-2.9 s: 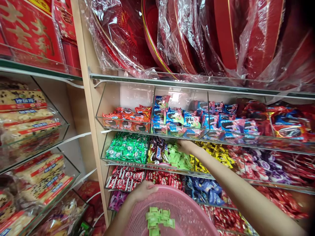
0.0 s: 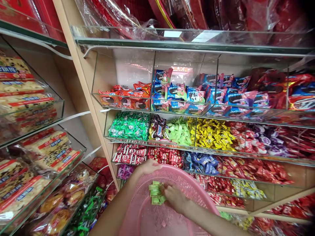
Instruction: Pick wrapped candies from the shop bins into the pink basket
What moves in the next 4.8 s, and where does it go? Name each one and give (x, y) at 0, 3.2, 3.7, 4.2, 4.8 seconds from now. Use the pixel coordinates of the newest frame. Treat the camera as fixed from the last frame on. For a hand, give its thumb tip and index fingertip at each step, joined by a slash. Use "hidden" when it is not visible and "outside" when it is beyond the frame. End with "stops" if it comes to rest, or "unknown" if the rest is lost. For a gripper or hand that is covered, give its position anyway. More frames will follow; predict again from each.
pink plastic basket: (167, 206) (168, 185) (171, 186) (172, 189) (174, 191)
left hand: (164, 167)/(156, 171) (160, 161)/(151, 164) (162, 161)/(156, 165) (164, 162)/(157, 166) (166, 162)/(159, 167)

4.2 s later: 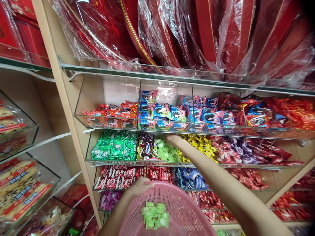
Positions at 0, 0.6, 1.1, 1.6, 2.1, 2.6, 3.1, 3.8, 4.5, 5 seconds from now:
pink plastic basket: (165, 218) (167, 219) (168, 217) (167, 216) (167, 217) (167, 217) (167, 218) (166, 219) (167, 223) (168, 234)
handful of light green candies: hidden hidden hidden hidden hidden hidden hidden (163, 145) (164, 142) (158, 193)
right hand: (166, 140)/(165, 137) (168, 145)/(166, 146) (167, 143)/(167, 141) (168, 143)/(166, 140) (173, 148)/(168, 144) (168, 148)/(159, 141) (168, 152)/(158, 144) (167, 152)/(158, 144) (164, 147)/(159, 140) (159, 201)/(150, 193)

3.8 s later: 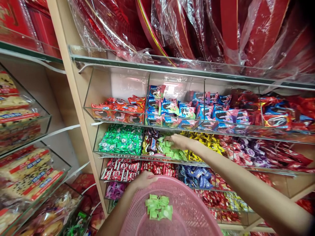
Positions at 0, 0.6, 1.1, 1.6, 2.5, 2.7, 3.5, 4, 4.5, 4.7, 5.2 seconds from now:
pink plastic basket: (169, 213) (170, 216) (170, 226) (167, 233) outside (167, 235) (168, 235) (169, 223) (167, 216) stops
handful of light green candies: (168, 142) (169, 138) (163, 188) (152, 215) (150, 215) (150, 215) (155, 210) hidden hidden hidden hidden
left hand: (158, 178)/(151, 184) (158, 177)/(152, 183) (159, 179)/(154, 185) (159, 184)/(152, 189) (160, 186)/(153, 191) (160, 186)/(152, 191) (159, 186)/(152, 191) (160, 182)/(153, 188) (157, 181)/(149, 186) stops
right hand: (172, 148)/(163, 140) (169, 143)/(164, 136) (164, 195)/(154, 187) (155, 224)/(149, 221) (156, 225)/(150, 214) (155, 225)/(150, 215) (161, 220)/(163, 214) (161, 206)/(170, 205) (181, 154)/(180, 150) (185, 149)/(181, 147) (176, 144)/(173, 141)

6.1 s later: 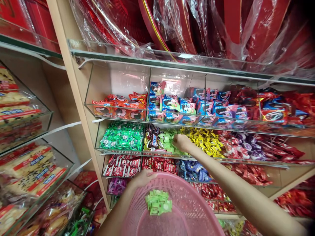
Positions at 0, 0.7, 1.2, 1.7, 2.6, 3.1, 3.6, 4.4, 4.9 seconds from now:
pink plastic basket: (170, 211) (171, 218) (171, 219) (169, 222) (170, 224) (169, 223) (172, 213) (171, 210) (171, 210)
small bunch of light green candies: (175, 140) (172, 141) (160, 175) (150, 201) (152, 202) hidden hidden hidden hidden
right hand: (175, 143)/(175, 143) (174, 143)/(171, 144) (166, 181)/(159, 179) (154, 208)/(152, 208) (154, 219)/(153, 207) (156, 217)/(155, 201) (175, 155)/(173, 154) (186, 153)/(181, 148) (186, 145)/(180, 144)

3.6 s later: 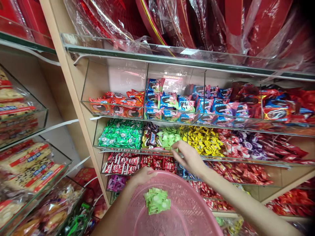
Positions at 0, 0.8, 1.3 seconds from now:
right hand: (173, 153)/(171, 152) (184, 152)/(180, 146) (185, 143)/(179, 142)

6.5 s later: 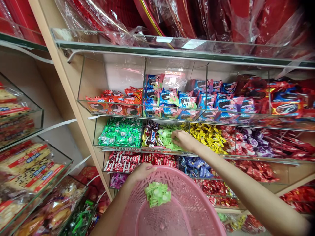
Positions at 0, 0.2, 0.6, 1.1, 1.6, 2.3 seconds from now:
pink plastic basket: hidden (170, 209) (172, 209) (176, 212) (174, 211) (170, 213)
light green wrapped candy: (174, 137) (177, 137) (183, 157) (172, 215) (169, 213) (166, 217)
light green wrapped candy: hidden (175, 135) (178, 139) (182, 142) (170, 180) (170, 188)
right hand: (174, 140)/(173, 141) (176, 138)/(175, 139) (179, 141)/(179, 142) (183, 142)/(182, 142) (171, 181)/(172, 183) (173, 189)/(170, 183)

